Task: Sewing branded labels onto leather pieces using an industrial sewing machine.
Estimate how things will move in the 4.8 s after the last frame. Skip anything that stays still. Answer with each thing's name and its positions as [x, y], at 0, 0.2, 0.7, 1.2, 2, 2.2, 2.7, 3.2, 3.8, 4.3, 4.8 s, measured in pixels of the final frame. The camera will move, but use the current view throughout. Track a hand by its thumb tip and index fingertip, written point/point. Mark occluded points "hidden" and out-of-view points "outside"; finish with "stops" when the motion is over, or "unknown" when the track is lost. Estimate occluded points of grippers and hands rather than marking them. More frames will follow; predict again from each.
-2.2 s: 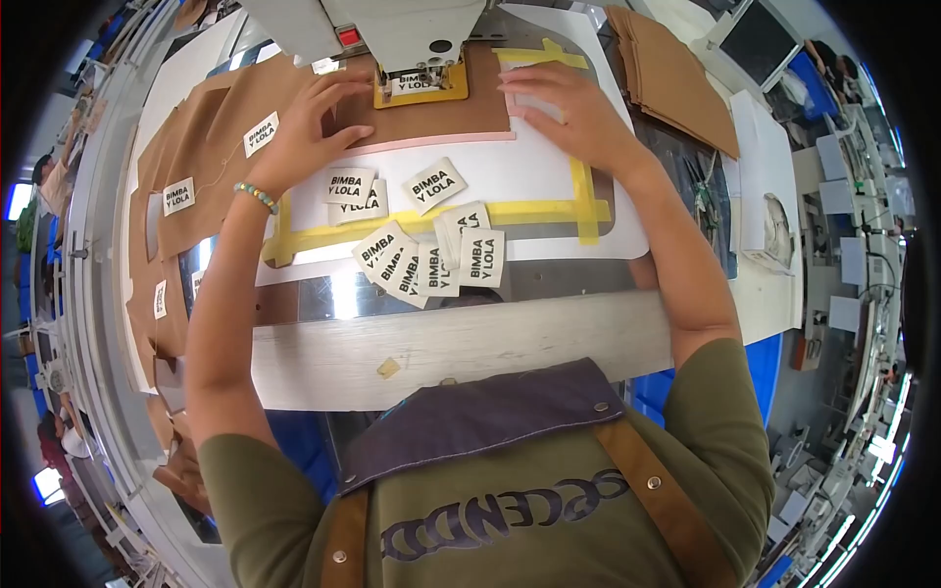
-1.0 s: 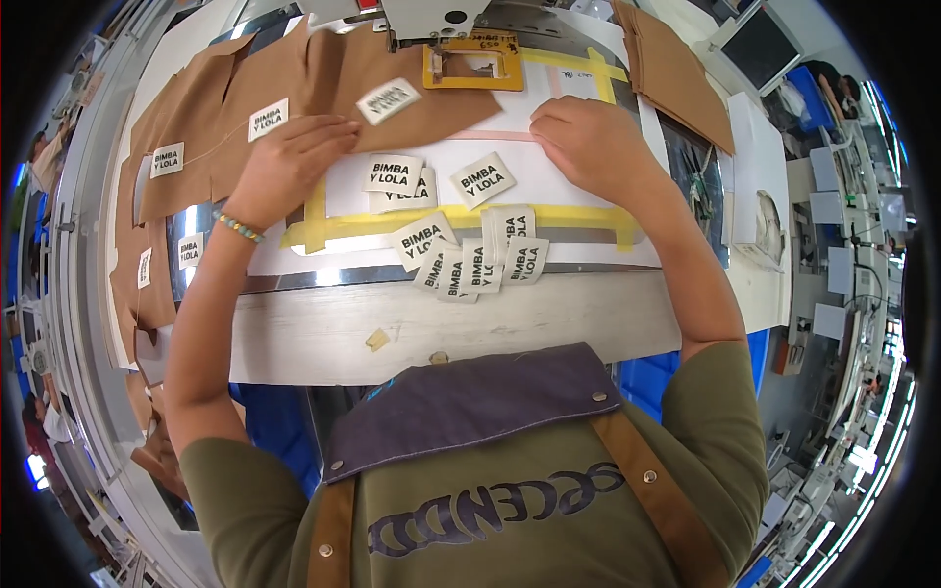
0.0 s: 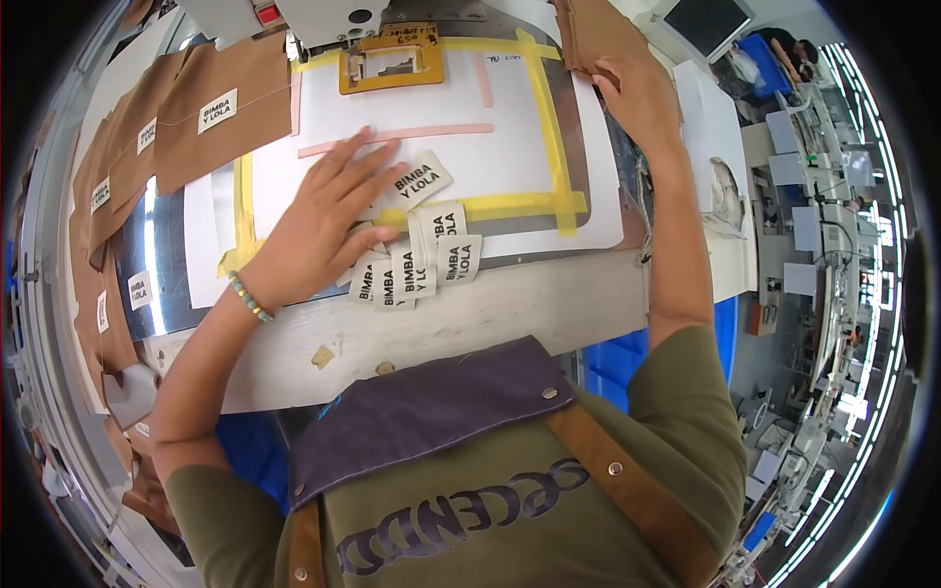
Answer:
brown leather piece: [603, 32] [604, 33] [611, 34] [604, 37] [498, 84] [499, 87] [464, 92] [460, 94] [440, 92] [390, 97] [375, 92]
brown leather piece: hidden hidden hidden hidden [550, 16] [544, 20] [553, 50] [548, 53] [589, 30] [588, 41] [588, 41]
white BIMBA Y LOLA label: [419, 179] [460, 190] stops
left hand: [383, 228]/[402, 165] [421, 230]/[449, 173] [381, 184]/[408, 151] [375, 193]/[399, 166] [436, 126]/[450, 106] [433, 125]/[439, 113] [380, 136]/[394, 120] [362, 143]/[379, 122] [348, 145]/[365, 124] [300, 157]/[314, 133] [320, 181]/[320, 133]
right hand: [601, 73]/[599, 60] [607, 72]/[605, 65] [606, 65]/[604, 58] [621, 44]/[609, 43] [526, 104]/[506, 68] [558, 95]/[528, 44] [598, 42]/[590, 6] [588, 57]/[576, 16] [640, 9]/[640, 13] [543, 106]/[545, 65] [476, 163]/[469, 108]

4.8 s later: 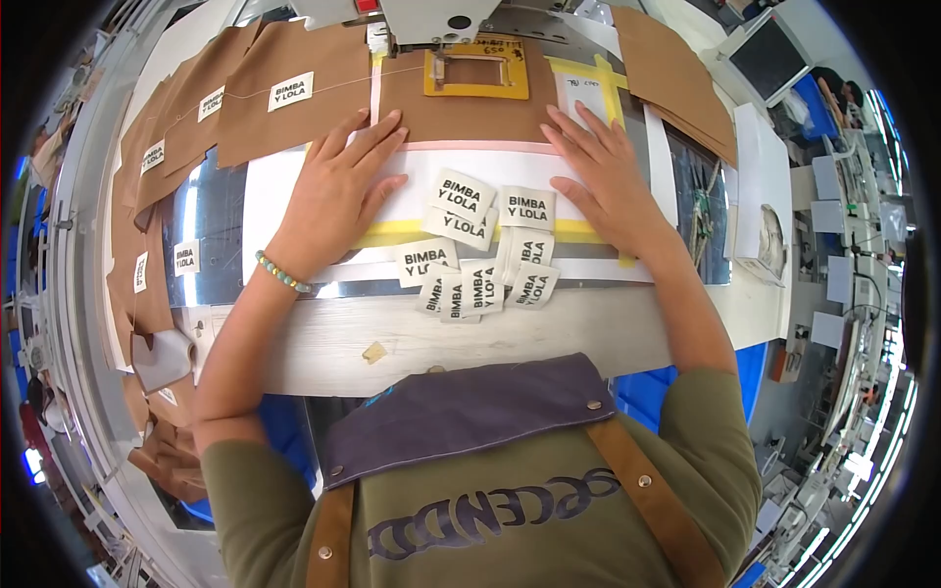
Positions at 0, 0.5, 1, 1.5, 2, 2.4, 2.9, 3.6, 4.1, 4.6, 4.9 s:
brown leather piece: [469, 100] [468, 99] [472, 102] [468, 106] [464, 121] stops
white BIMBA Y LOLA label: [432, 297] [432, 297] [432, 297] [432, 297] [432, 297] [433, 293] [434, 289] [439, 277] [441, 280] [386, 228] [413, 197]
white BIMBA Y LOLA label: [526, 207] [526, 207] [526, 207] [526, 207] [526, 207] [532, 193] [540, 173] stops
white BIMBA Y LOLA label: [534, 287] [534, 287] [534, 287] [534, 287] [534, 287] [524, 263] [530, 230] [512, 214] [497, 228] stops
white BIMBA Y LOLA label: [462, 196] [462, 196] [462, 196] [462, 196] [462, 196] [470, 180] [459, 169] [450, 164] [438, 164] stops
white BIMBA Y LOLA label: [482, 287] [482, 287] [482, 287] [482, 287] [482, 287] [485, 258] [482, 242] [471, 216] [459, 217] stops
left hand: [396, 178]/[401, 130] [393, 188]/[400, 135] [392, 182]/[397, 116] [388, 189]/[392, 134] [402, 196]/[406, 133] [484, 278]/[496, 182] [470, 317]/[500, 198] [453, 307]/[482, 187] [429, 315]/[437, 264] [341, 258]/[369, 236] [376, 206]/[395, 208]
right hand: [551, 184]/[549, 128] [558, 179]/[553, 126] [560, 172]/[556, 117] [552, 185]/[541, 138] [556, 213]/[544, 148] [507, 246]/[498, 182] [542, 246]/[524, 198] [521, 245]/[520, 197] [487, 269]/[467, 240] [498, 228]/[479, 195] [476, 157]/[444, 148]

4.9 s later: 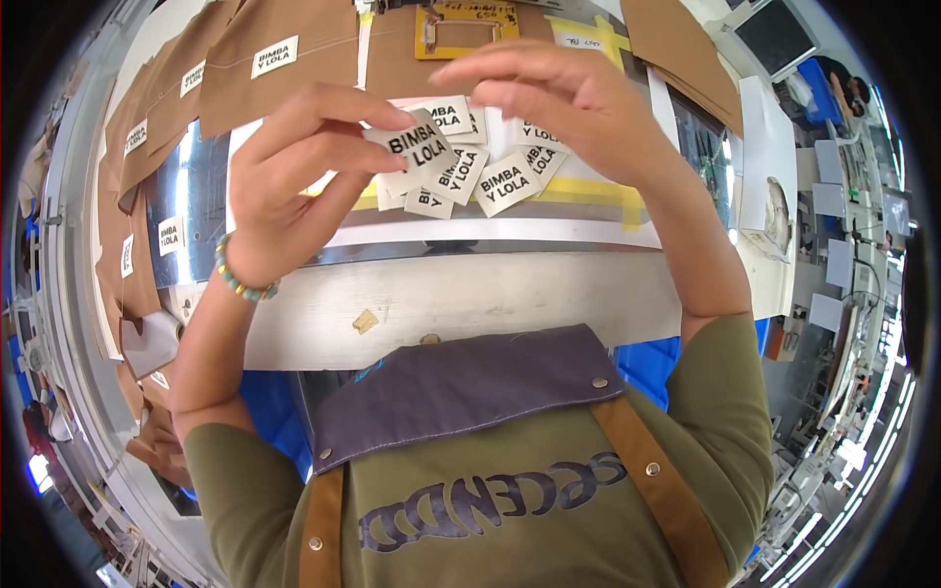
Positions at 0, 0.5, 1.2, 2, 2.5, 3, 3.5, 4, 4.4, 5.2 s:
white BIMBA Y LOLA label: [415, 147] [462, 95] [467, 33] [465, 34] [465, 33] [465, 36] [458, 18] [462, 20] [461, 20] [462, 11]
left hand: [374, 156]/[396, 155] [406, 116]/[432, 98] [433, 74]/[450, 44] [430, 74]/[444, 37] [400, 76]/[405, 38] [389, 100]/[398, 57] [378, 142]/[382, 90] [377, 87]/[389, 40] [413, 68]/[429, 31] [443, 69]/[461, 39]
right hand: [486, 103]/[450, 96] [471, 79]/[463, 78] [469, 19]/[471, 14] [506, 51]/[483, 36] [504, 51]/[455, 45] [492, 57]/[453, 50] [478, 36]/[447, 32] [542, 46]/[520, 32] [624, 35]/[612, 23] [637, 33]/[625, 24]

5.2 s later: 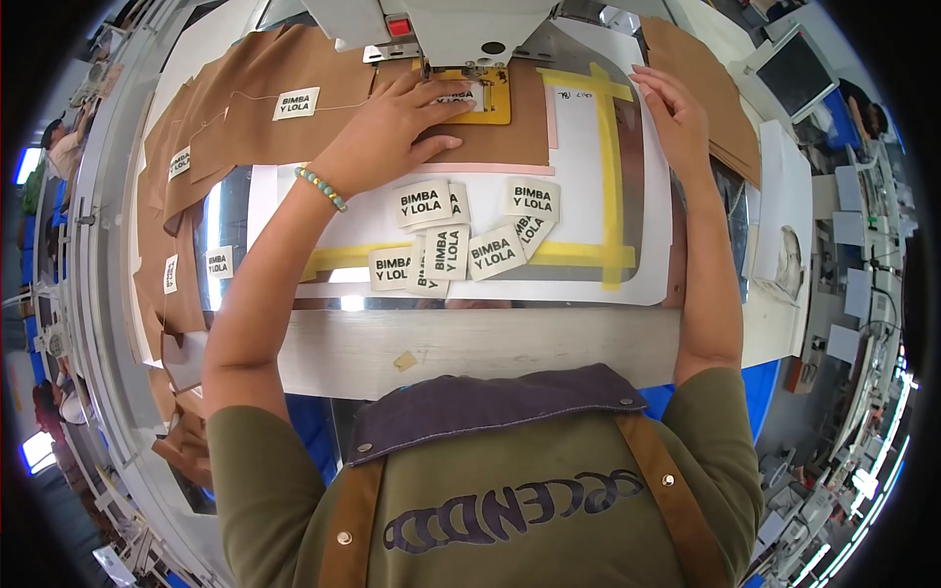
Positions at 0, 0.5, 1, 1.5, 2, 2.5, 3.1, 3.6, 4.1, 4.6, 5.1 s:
brown leather piece: [297, 104] [297, 104] [297, 104] [297, 104] [348, 126] [225, 125] [195, 142] stops
brown leather piece: [463, 123] [463, 123] [463, 123] [480, 122] [491, 133] [327, 117] [294, 100] [303, 102] stops
brown leather piece: [709, 91] [709, 91] [709, 91] [709, 91] [709, 91] [698, 96] [696, 90] [576, 123] [528, 137] [557, 131] [575, 122]
white BIMBA Y LOLA label: [459, 97] [458, 90] [465, 106] [465, 106] [476, 127] [315, 116] [288, 100] [295, 99] stops
left hand: [451, 141]/[468, 108] [448, 127]/[459, 93] [387, 136]/[391, 84] [412, 125]/[420, 94] [412, 165]/[422, 157] [251, 164]/[250, 149] [286, 119]/[278, 86] [490, 190]/[513, 154] [440, 181]/[455, 169] [459, 165]/[470, 155] [477, 169]/[493, 158]
right hand: [645, 88]/[633, 77] [640, 97]/[631, 85] [544, 142]/[542, 112] [550, 158]/[561, 119] [559, 172]/[560, 165] [664, 125]/[664, 111] [664, 108]/[658, 102] [532, 197]/[513, 183] [615, 163]/[599, 133] [639, 176]/[613, 139] [664, 152]/[644, 114]

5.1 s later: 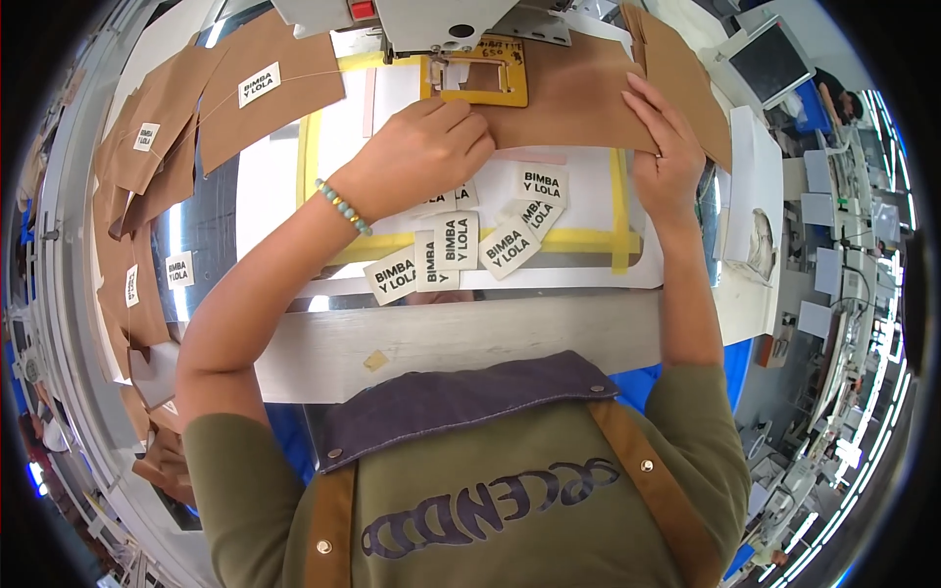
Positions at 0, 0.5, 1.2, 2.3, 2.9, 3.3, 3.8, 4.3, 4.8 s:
brown leather piece: [559, 100] [481, 106] [464, 111] stops
white BIMBA Y LOLA label: [543, 184] [543, 184] [543, 184] [543, 184] [543, 184] [520, 188] [519, 165] [479, 176] [491, 138]
white BIMBA Y LOLA label: [509, 247] [509, 247] [509, 247] [509, 247] [509, 247] [511, 223] [457, 270] stops
white BIMBA Y LOLA label: [434, 192] [434, 192] [434, 192] [434, 192] [434, 192] [459, 195] [433, 192] stops
white BIMBA Y LOLA label: [457, 241] [457, 241] [457, 241] [457, 241] [457, 241] [466, 221] [452, 227] stops
left hand: [453, 150]/[470, 138] [382, 146]/[397, 130] [373, 176]/[388, 128] [368, 179]/[381, 147] [433, 306]/[432, 164] [478, 258]/[495, 144] [446, 190]/[469, 133] [484, 202]/[497, 130] [472, 149]/[469, 112]
right hand: [643, 131]/[624, 95] [573, 141]/[547, 101] [555, 183]/[544, 132] [561, 187]/[539, 152] [534, 260]/[525, 159] [498, 236]/[493, 149] [544, 175]/[548, 166] [512, 176]/[513, 172] [506, 141]/[506, 135]

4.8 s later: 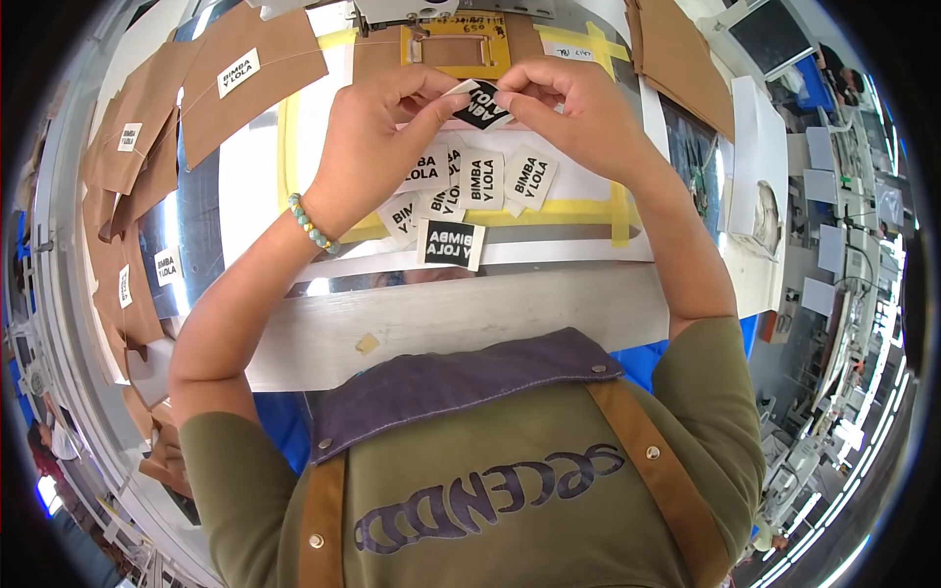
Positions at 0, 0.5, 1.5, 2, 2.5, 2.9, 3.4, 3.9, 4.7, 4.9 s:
white BIMBA Y LOLA label: [479, 103] [449, 46] [452, 52] [444, 53] [443, 53] [439, 39] [452, 29] [433, 36] [397, 55] [397, 54]
left hand: [461, 116]/[456, 79] [400, 71]/[400, 51] [429, 113]/[431, 63] [393, 106]/[401, 59] [465, 561]/outside [461, 569]/outside [436, 375]/[508, 351] [377, 99]/[394, 47] [386, 100]/[404, 63] [385, 98]/[406, 61]
right hand: [497, 107]/[497, 100] [483, 56]/[476, 45] [482, 83]/[478, 53] [453, 91]/[435, 64] [451, 86]/[437, 66] [449, 70]/[435, 49] [536, 51]/[524, 30] [617, 22]/[607, 13] [610, 26]/[598, 18] [611, 26]/[599, 17]

